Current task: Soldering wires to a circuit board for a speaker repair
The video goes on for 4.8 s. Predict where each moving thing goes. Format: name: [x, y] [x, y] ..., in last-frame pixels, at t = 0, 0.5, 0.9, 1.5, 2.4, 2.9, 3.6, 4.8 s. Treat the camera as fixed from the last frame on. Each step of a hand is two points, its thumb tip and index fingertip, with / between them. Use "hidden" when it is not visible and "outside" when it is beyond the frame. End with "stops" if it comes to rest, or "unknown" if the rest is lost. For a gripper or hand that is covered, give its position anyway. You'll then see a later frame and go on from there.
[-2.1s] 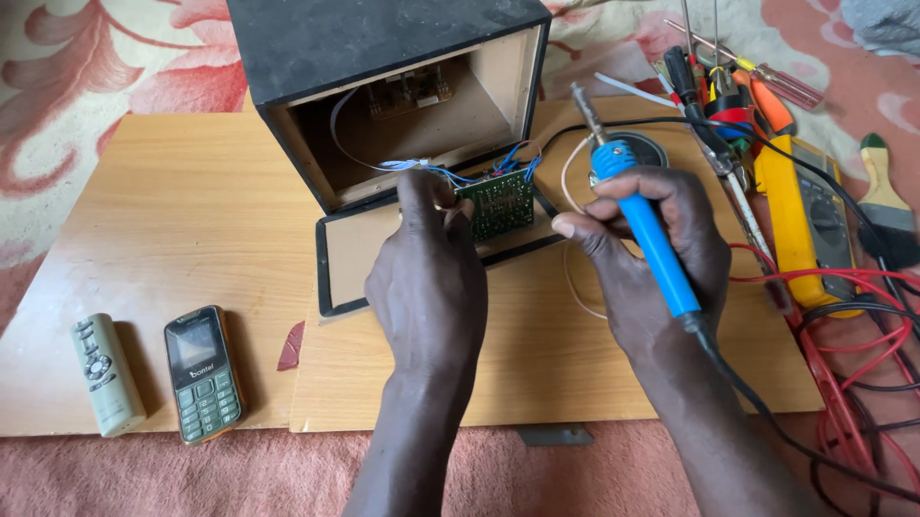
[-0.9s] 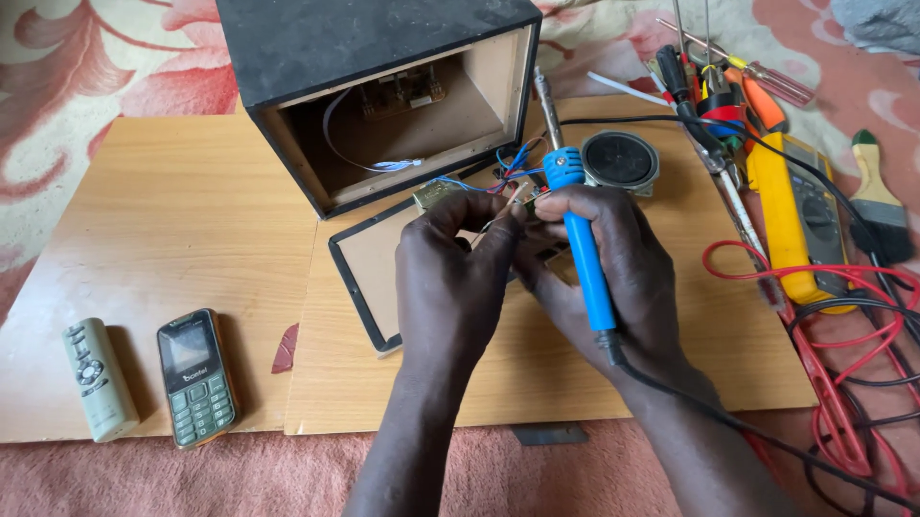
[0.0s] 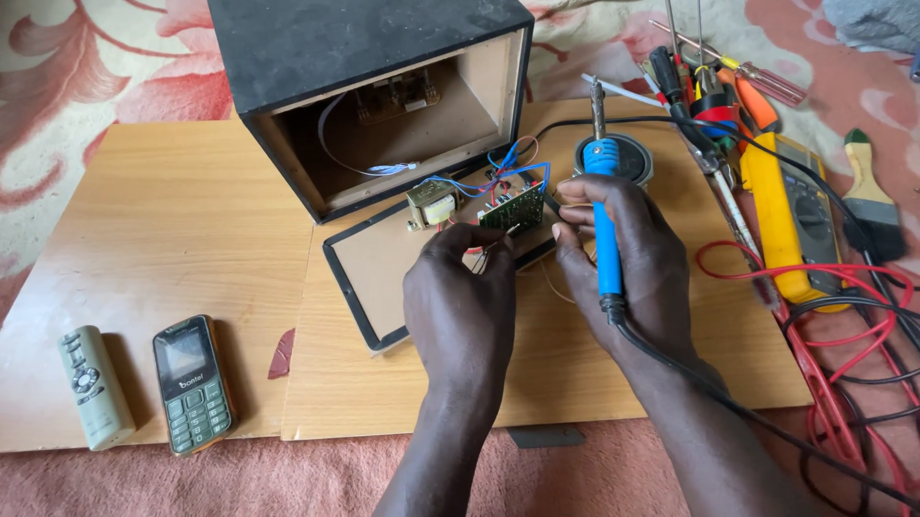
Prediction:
blue soldering iron: [605, 215] [582, 218] [587, 216] [592, 218] [655, 191] stops
speaker back panel with green circuit board: [448, 256] [434, 252] [435, 255] [437, 257] [483, 223] [487, 220] [475, 218] [470, 220]
thin copper speaker wire: [549, 280] [533, 261] [538, 265] [532, 267] [554, 246] [550, 243] [559, 254] [551, 259]
left hand: [498, 245]/[503, 243] [470, 234]/[470, 243] [469, 235]/[471, 236] [469, 233]/[471, 239] [507, 186]/[514, 185] [491, 180]/[501, 163] [518, 203]/[513, 205] [499, 230]/[506, 225]
right hand: [564, 230]/[571, 191] [546, 252]/[550, 199] [566, 246]/[555, 202] [567, 248]/[561, 206] [618, 236]/[622, 184] [614, 231]/[621, 182] [604, 230]/[620, 179] [603, 230]/[618, 179]

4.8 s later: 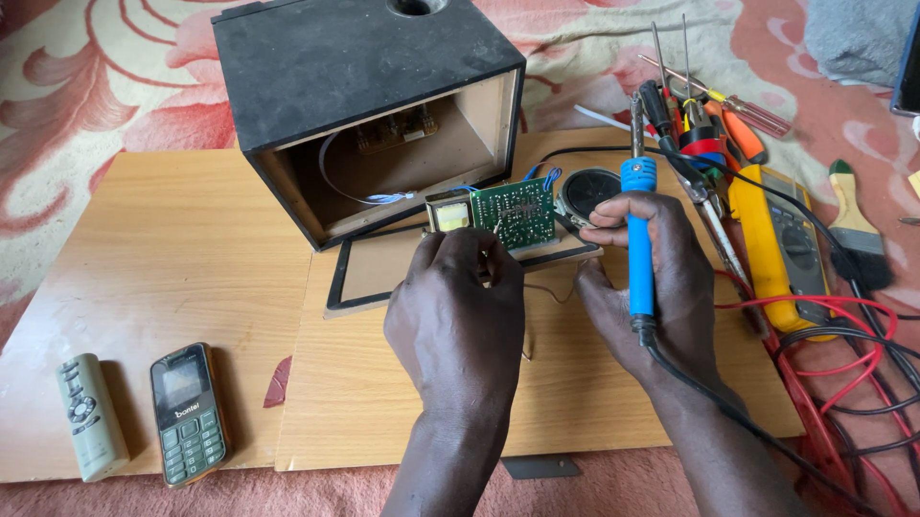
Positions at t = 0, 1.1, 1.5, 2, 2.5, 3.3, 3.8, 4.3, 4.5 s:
blue soldering iron: [638, 227] [651, 222] [653, 219] [645, 226] [639, 227] [630, 228] [684, 241] [699, 225] [687, 225]
speaker back panel with green circuit board: [464, 251] [463, 244] [465, 241] [460, 249] [458, 254] [456, 259] stops
thin copper speaker wire: [543, 290] [532, 284] [533, 282] [543, 300] [529, 300] [552, 312] [587, 311] [567, 318] [529, 332]
left hand: [493, 261]/[499, 257] [477, 239]/[474, 243] [475, 246]/[474, 231] [510, 269]/[514, 274] [508, 266]/[516, 282] [513, 267]/[514, 279] [537, 276]/[534, 287] [455, 272]/[481, 312] [444, 267]/[479, 291]
right hand: [594, 262]/[607, 214] [589, 245]/[617, 207] [592, 244]/[621, 200] [590, 250]/[612, 203] [588, 251]/[605, 206] [595, 250]/[595, 209] [668, 212]/[684, 184] [678, 197]/[672, 176] [665, 199]/[656, 180]

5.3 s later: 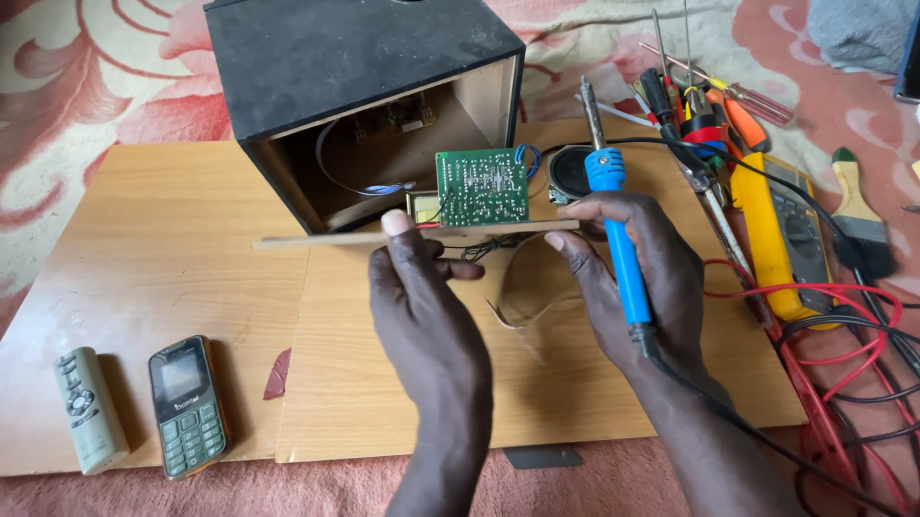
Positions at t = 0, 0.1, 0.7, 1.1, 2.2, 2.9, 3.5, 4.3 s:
blue soldering iron: [615, 227] [617, 230] [622, 235] [631, 242] [681, 211] [676, 208] [659, 214] [691, 221]
speaker back panel with green circuit board: [431, 230] [428, 223] [431, 223] [428, 232] [495, 209] [439, 176] stops
thin copper speaker wire: [529, 316] [529, 316] [529, 316] [529, 316] [529, 316] [529, 316] [525, 279] [485, 285]
small round speaker driver: [574, 174] [574, 174] [574, 174] [574, 174] [574, 174] [574, 174] [574, 174] [555, 198]
left hand: [395, 222]/[440, 250] [440, 249]/[449, 249] [567, 311]/[452, 255] [551, 302]/[420, 234] [394, 296]/[426, 228] [352, 230]/[357, 256] [471, 301]/[471, 314] [435, 324]/[449, 316]
right hand: [558, 230]/[572, 207] [554, 235]/[578, 214] [552, 238]/[579, 218] [565, 245]/[587, 228] [645, 190]/[640, 187] [632, 197]/[637, 182] [617, 201]/[621, 189] [663, 193]/[687, 175]

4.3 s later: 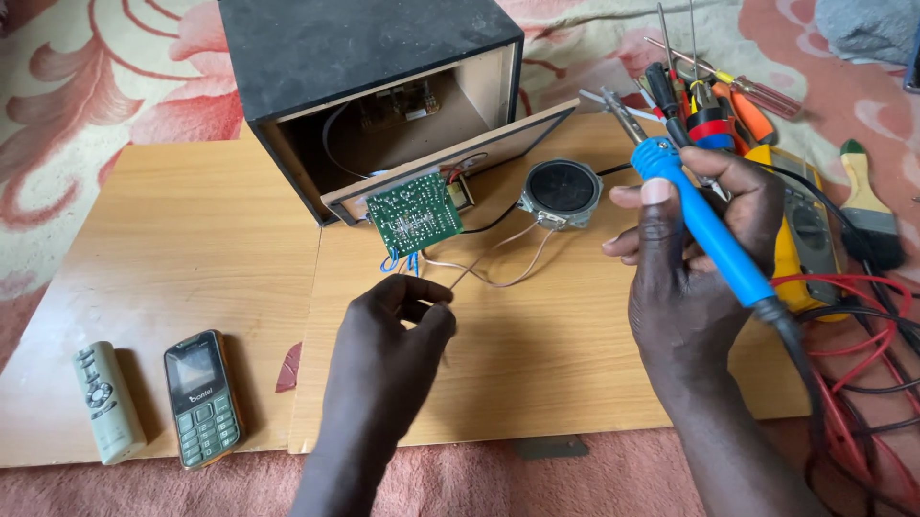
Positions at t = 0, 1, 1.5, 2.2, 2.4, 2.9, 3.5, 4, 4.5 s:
blue soldering iron: [696, 213] [626, 250] [598, 232] [597, 233] [598, 227] [596, 223] [598, 223] [597, 226] [593, 230]
thin copper speaker wire: [492, 279] [451, 271] [435, 264] [447, 262] stops
left hand: [442, 318]/[456, 310] [404, 227]/[414, 247] [386, 213]/[401, 228] [402, 221]/[410, 214] [405, 220]/[411, 214] [409, 223]/[414, 217] [405, 229]/[409, 218] [397, 230]/[402, 228] [407, 231]/[409, 223]
right hand: [667, 185]/[692, 166] [596, 219]/[601, 223] [565, 204]/[573, 204] [562, 204]/[571, 204] [565, 196]/[568, 200] [564, 190]/[566, 200] [568, 190]/[569, 198] [568, 194]/[566, 203] [568, 200]/[562, 208]

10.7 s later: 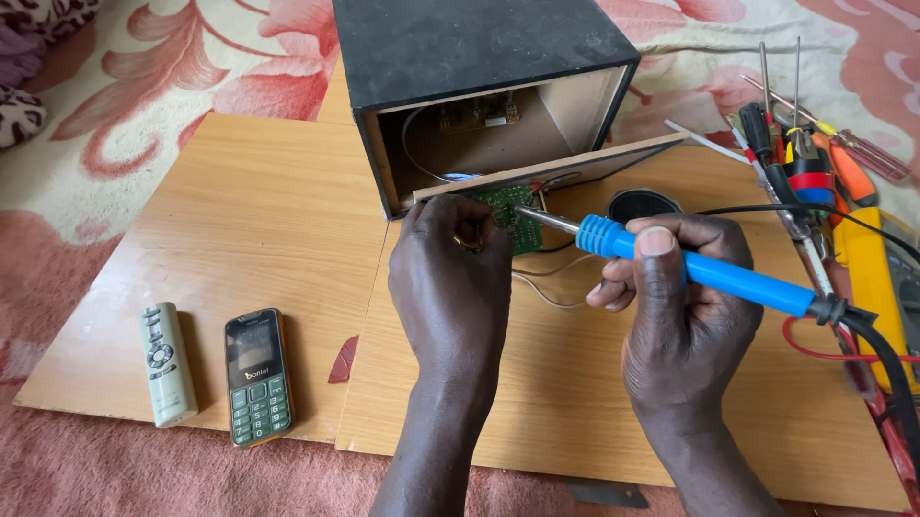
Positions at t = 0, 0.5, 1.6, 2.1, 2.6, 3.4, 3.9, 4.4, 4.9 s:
blue soldering iron: [683, 264] [678, 265] [684, 264] [677, 263] [694, 265] [700, 267] [700, 265] [712, 266] [786, 252]
thin copper speaker wire: [532, 280] [532, 279] [532, 280] [532, 281] [532, 279] [534, 280] [534, 280] [533, 283] [484, 243]
left hand: [487, 234]/[493, 227] [487, 233]/[493, 225] [489, 236]/[493, 226] [490, 233]/[493, 225] [487, 235]/[493, 227] [488, 234]/[494, 225] [488, 225]/[491, 222] [470, 212]/[475, 220] [567, 262]/[537, 328]
right hand: [660, 231]/[649, 231] [657, 232]/[645, 232] [664, 231]/[651, 231] [655, 232]/[644, 232] [675, 232]/[660, 233] [679, 231]/[666, 232] [681, 229]/[666, 232] [698, 233]/[677, 236] [798, 216]/[752, 233]

